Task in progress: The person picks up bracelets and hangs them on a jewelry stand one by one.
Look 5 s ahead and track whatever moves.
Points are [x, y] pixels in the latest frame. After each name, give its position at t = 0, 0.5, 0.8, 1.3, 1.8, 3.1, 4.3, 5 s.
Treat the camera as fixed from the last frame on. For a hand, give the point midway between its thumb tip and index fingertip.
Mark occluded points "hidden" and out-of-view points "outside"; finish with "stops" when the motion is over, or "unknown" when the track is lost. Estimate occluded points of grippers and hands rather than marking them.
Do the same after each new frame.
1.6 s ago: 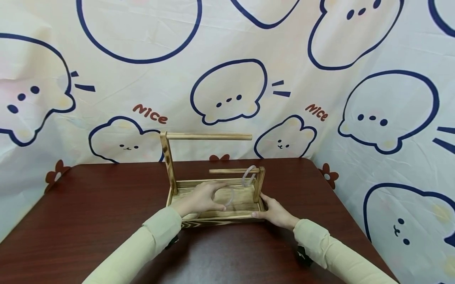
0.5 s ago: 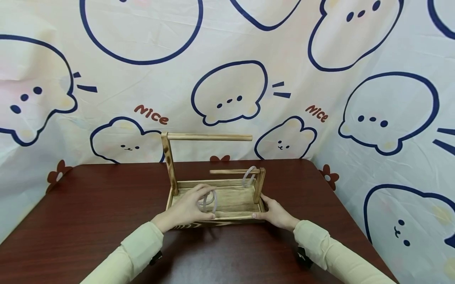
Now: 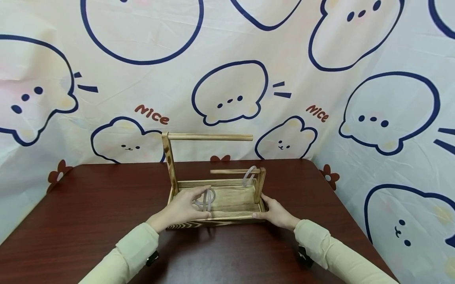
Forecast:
translucent pale bangle bracelet: [208, 200] [203, 192] [203, 185] [204, 178] [210, 175] [224, 171] [229, 174] [229, 176]
left hand: [207, 199] [201, 190] [201, 184] [203, 177] [209, 174] [222, 169] [227, 173] [226, 172]

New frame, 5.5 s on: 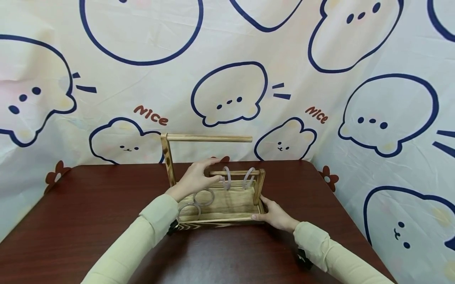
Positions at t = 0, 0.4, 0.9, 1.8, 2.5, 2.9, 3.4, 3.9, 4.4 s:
left hand: [218, 168] [208, 168] [200, 188] [177, 208] [169, 205] stops
right hand: [250, 204] [250, 204] [250, 204] [254, 204] [246, 209] [233, 209] [216, 203] [205, 199] [199, 198]

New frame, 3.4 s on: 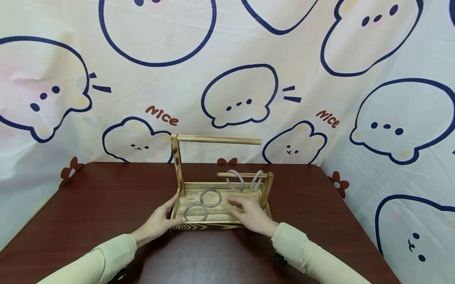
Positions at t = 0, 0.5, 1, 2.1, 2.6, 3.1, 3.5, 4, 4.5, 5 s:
right hand: [223, 204] [212, 200] [206, 198] [205, 198] [206, 199] [205, 201] [205, 202] [204, 202] [198, 199] [196, 197]

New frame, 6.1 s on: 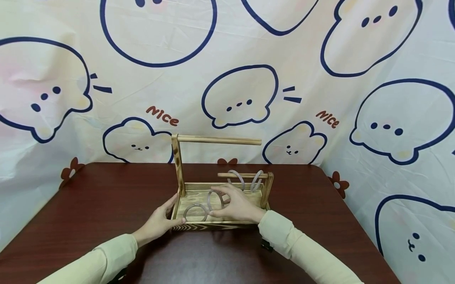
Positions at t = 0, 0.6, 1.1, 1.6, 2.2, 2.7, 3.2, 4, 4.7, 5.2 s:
translucent grayish bangle bracelet: [215, 202] [223, 200] [231, 194] [237, 189] [243, 184] [251, 177] [260, 168] [271, 153] [268, 145] [263, 144]
right hand: [205, 200] [215, 199] [223, 193] [230, 188] [236, 184] [244, 175] [254, 166] [265, 152] [261, 145] [256, 143]

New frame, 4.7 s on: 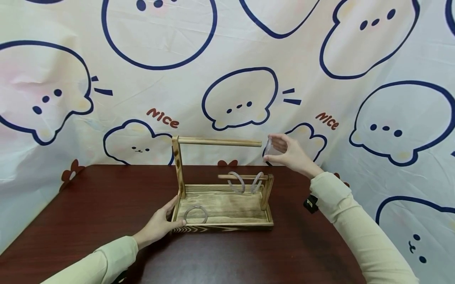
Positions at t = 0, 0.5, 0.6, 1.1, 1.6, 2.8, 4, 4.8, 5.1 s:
translucent grayish bangle bracelet: [268, 147] [263, 145] [261, 145] [255, 144] [250, 138] [227, 139] [212, 140] [209, 146] [207, 146]
right hand: [261, 146] [256, 144] [254, 144] [248, 142] [242, 138] [220, 139] [205, 141] [201, 146] [200, 147]

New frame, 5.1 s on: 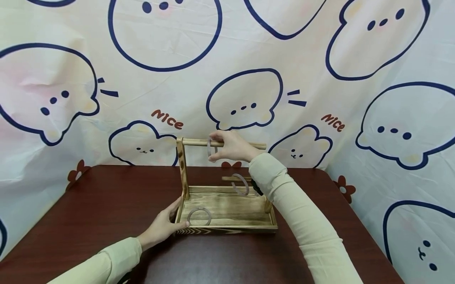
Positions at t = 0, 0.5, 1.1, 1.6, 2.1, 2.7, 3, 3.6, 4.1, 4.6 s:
right hand: [204, 148] [203, 146] [205, 138] [217, 128] [237, 128] [232, 165] [226, 180] [215, 210] [205, 211] [194, 216]

